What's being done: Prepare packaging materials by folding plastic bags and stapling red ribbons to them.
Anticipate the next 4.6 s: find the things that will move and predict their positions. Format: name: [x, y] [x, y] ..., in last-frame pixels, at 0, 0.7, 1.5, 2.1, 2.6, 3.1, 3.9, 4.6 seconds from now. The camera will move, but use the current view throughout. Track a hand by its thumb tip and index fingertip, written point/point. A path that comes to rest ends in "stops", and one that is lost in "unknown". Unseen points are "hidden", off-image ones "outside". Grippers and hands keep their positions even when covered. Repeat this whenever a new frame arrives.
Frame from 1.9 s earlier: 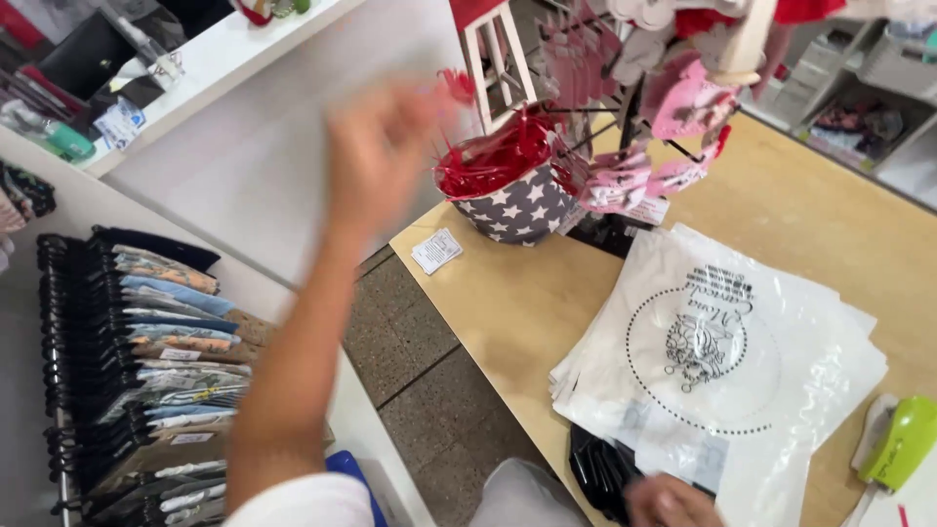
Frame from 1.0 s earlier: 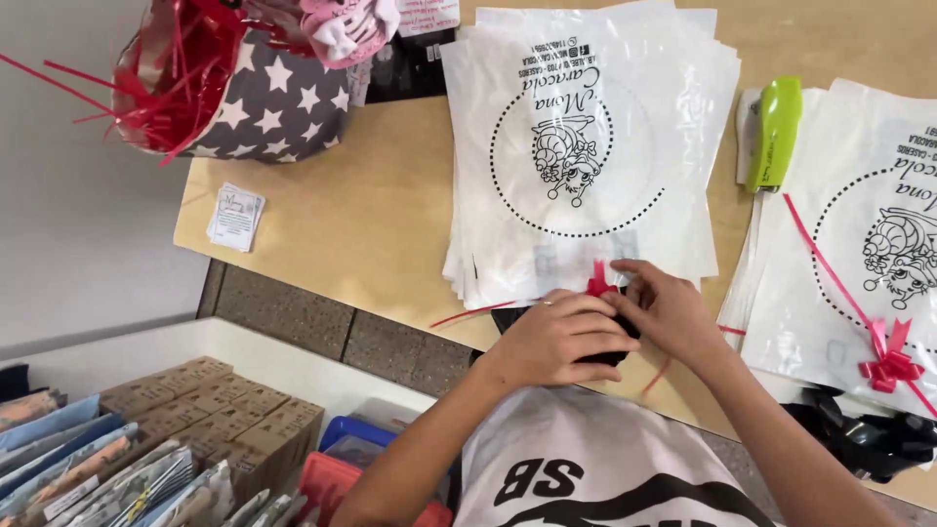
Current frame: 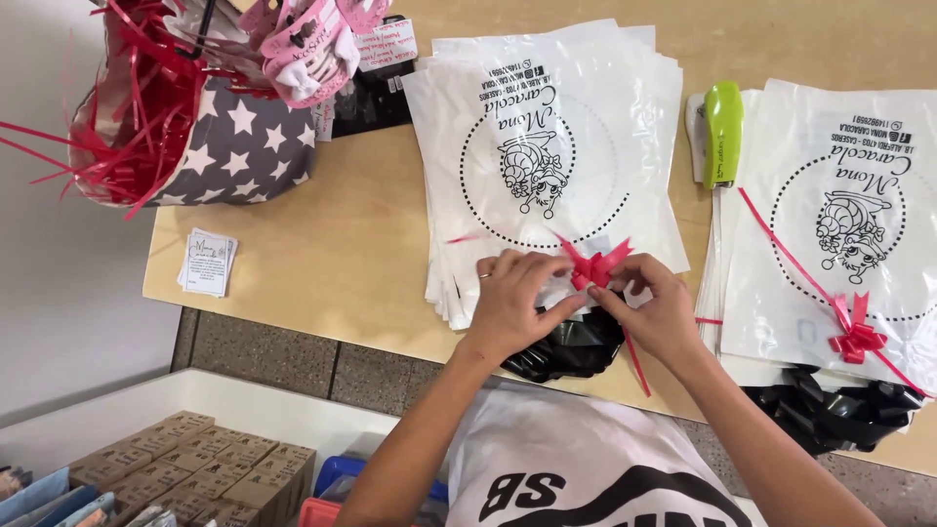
red ribbon bow: [591, 271] [569, 206] [569, 206] [581, 201] [577, 184] [590, 189] [596, 175] [559, 204]
lime green stapler: [719, 135] [719, 135] [622, 309] [612, 302] [623, 302] stops
left hand: [585, 301]/[572, 265] [491, 268]/[491, 250] [580, 290]/[571, 286] [586, 207]/[596, 192] [563, 180]/[551, 172] [577, 196]/[564, 196] [559, 189]/[550, 186] [536, 234]/[546, 239]
right hand: [591, 294]/[609, 273] [708, 169]/[771, 121] [632, 331]/[645, 295] [610, 328]/[627, 277] [625, 225]/[634, 200] [610, 192]/[618, 168] [603, 193]/[598, 193] [576, 221]/[574, 216]

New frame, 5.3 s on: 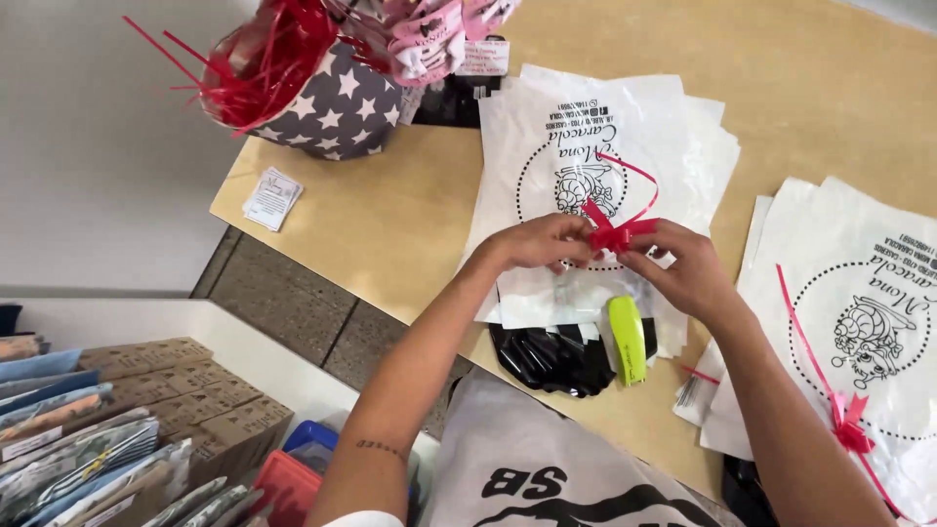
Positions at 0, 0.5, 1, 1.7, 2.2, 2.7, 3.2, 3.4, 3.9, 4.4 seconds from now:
red ribbon bow: [611, 237] [605, 252] [600, 267] [608, 275] [606, 276] [610, 277] [604, 277] [602, 279] [606, 285] [601, 287]
left hand: [594, 256]/[597, 251] [582, 248]/[576, 235] [581, 273]/[578, 250] [594, 285]/[590, 273] [595, 292]/[587, 285] [602, 287]/[596, 280] [598, 293]/[593, 282] [596, 296]/[595, 284] [597, 304]/[609, 293] [589, 299]/[601, 291]
right hand: [618, 258]/[622, 247] [624, 262]/[619, 262] [616, 265]/[627, 278] [616, 278]/[626, 289] [610, 278]/[627, 289] [611, 281]/[630, 290] [634, 277]/[637, 270] [593, 347]/[630, 305] [593, 331]/[626, 318] [595, 334]/[628, 326]

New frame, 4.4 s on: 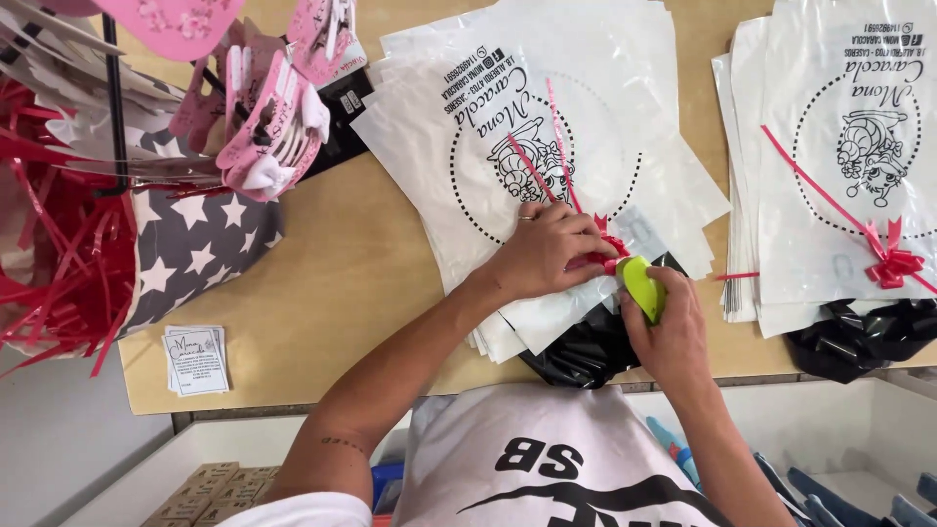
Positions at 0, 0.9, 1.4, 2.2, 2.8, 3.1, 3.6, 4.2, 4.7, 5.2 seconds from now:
red ribbon bow: [611, 252] [607, 248] [605, 247] [613, 244] [607, 251] [604, 252] [590, 255] [592, 253] [583, 246] [583, 243]
lime green stapler: [643, 291] [626, 290] [626, 287] [628, 286] [628, 286] [625, 287] [609, 286] [609, 282] stops
left hand: [604, 270]/[609, 252] [586, 263]/[590, 248] [594, 267]/[600, 239] [594, 259]/[587, 253] [596, 269]/[612, 249] [596, 271]/[612, 247] [589, 277]/[601, 246] [588, 276]/[610, 246] [581, 270]/[603, 238] [584, 266]/[595, 233]
right hand: [625, 297]/[654, 274] [609, 297]/[638, 276] [611, 294]/[638, 273] [613, 294]/[640, 273] [613, 294]/[639, 273] [613, 295]/[633, 271] [598, 294]/[611, 270] [598, 293]/[613, 271] [597, 287]/[612, 261] [594, 285]/[610, 259]

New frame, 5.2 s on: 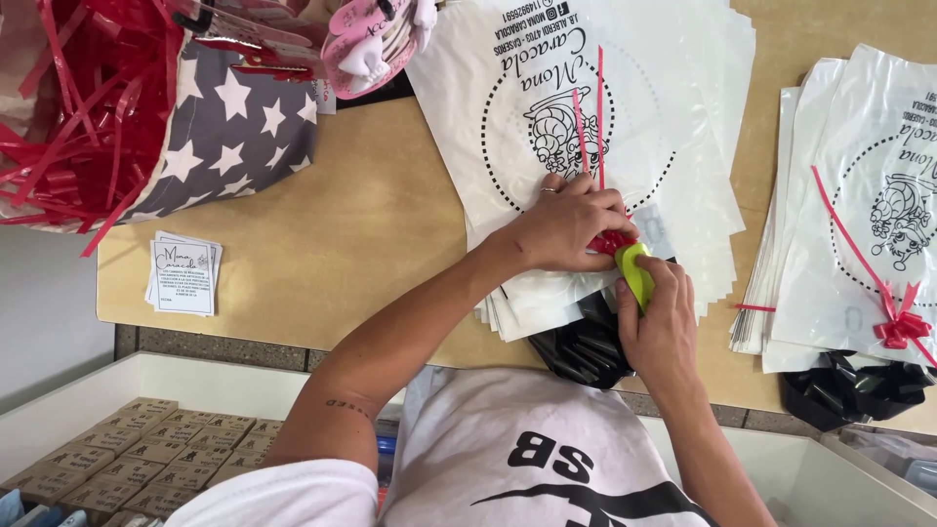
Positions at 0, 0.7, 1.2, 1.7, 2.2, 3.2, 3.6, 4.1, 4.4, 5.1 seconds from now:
left hand: [611, 264]/[628, 234] [606, 270]/[627, 238] [604, 271]/[625, 239] [607, 265]/[634, 220] [602, 213]/[603, 221] [603, 258]/[638, 230] [600, 266]/[635, 236] [597, 267]/[633, 236] [600, 270]/[637, 238] [597, 272]/[631, 243]
right hand: [620, 284]/[643, 261] [620, 284]/[639, 261] [618, 283]/[638, 259] [612, 281]/[630, 260] [611, 283]/[630, 262] [616, 282]/[637, 261] [616, 282]/[637, 260] [616, 283]/[635, 262] [610, 284]/[628, 266] [597, 282]/[623, 260]

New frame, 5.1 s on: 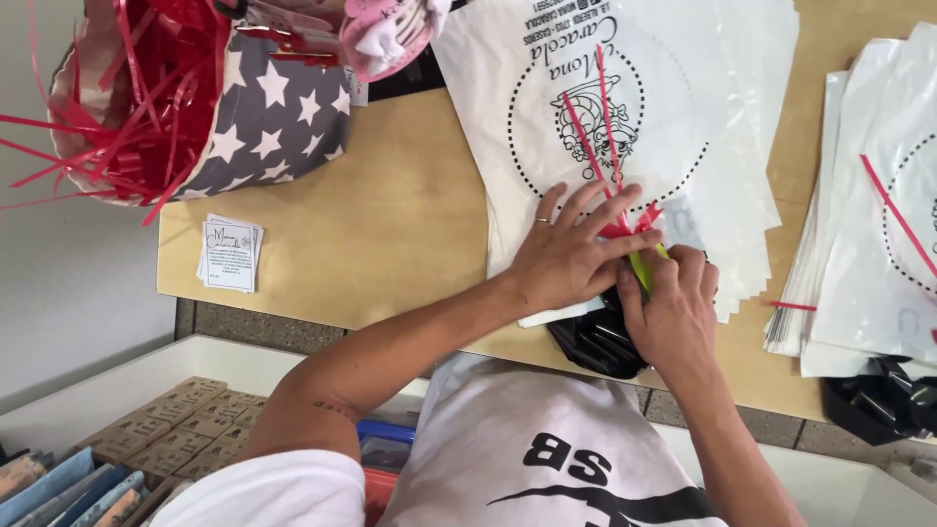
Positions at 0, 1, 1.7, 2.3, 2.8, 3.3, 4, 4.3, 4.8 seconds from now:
red ribbon bow: [627, 231] [606, 252] [631, 280] outside outside outside stops
lime green stapler: [649, 268] [865, 163] [850, 144] [850, 144] [850, 144] [850, 144] [829, 130] [827, 118] [816, 125]
white printed plastic bag with black handles: [602, 132] [580, 144] [591, 171] [915, 200] [935, 193] outside [896, 194] stops
left hand: [621, 265]/[655, 236] [520, 269]/[489, 263] [572, 272]/[569, 250] [760, 419]/[753, 317] [903, 296]/[892, 287] [903, 346]/[848, 320] [626, 381]/[615, 372] [219, 266]/[223, 260] [29, 97]/[47, 87]
right hand: [621, 276]/[648, 253] [857, 182]/[884, 124] [702, 262]/[707, 251] outside outside outside [826, 198]/[857, 130] [830, 178]/[872, 115] [821, 178]/[863, 125]

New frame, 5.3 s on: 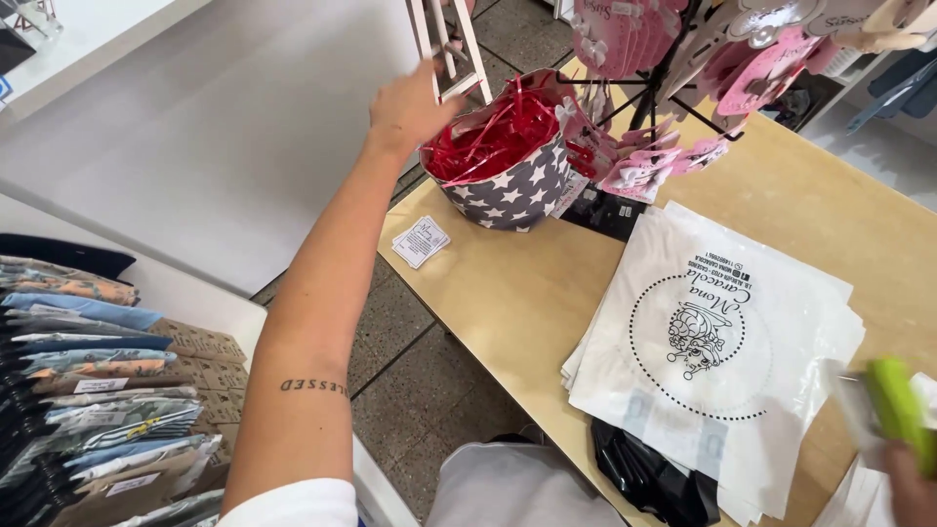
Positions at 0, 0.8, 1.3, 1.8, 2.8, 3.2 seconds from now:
lime green stapler: [803, 403] [724, 398] [758, 401] [752, 393] stops
red ribbon bow: hidden hidden [476, 70] [520, 111] [691, 365] [686, 361]
left hand: [456, 91]/[441, 75] [457, 110]/[442, 78] [478, 32]/[467, 44] [539, 77]/[543, 74] [665, 368]/[664, 323] [678, 363]/[679, 339]

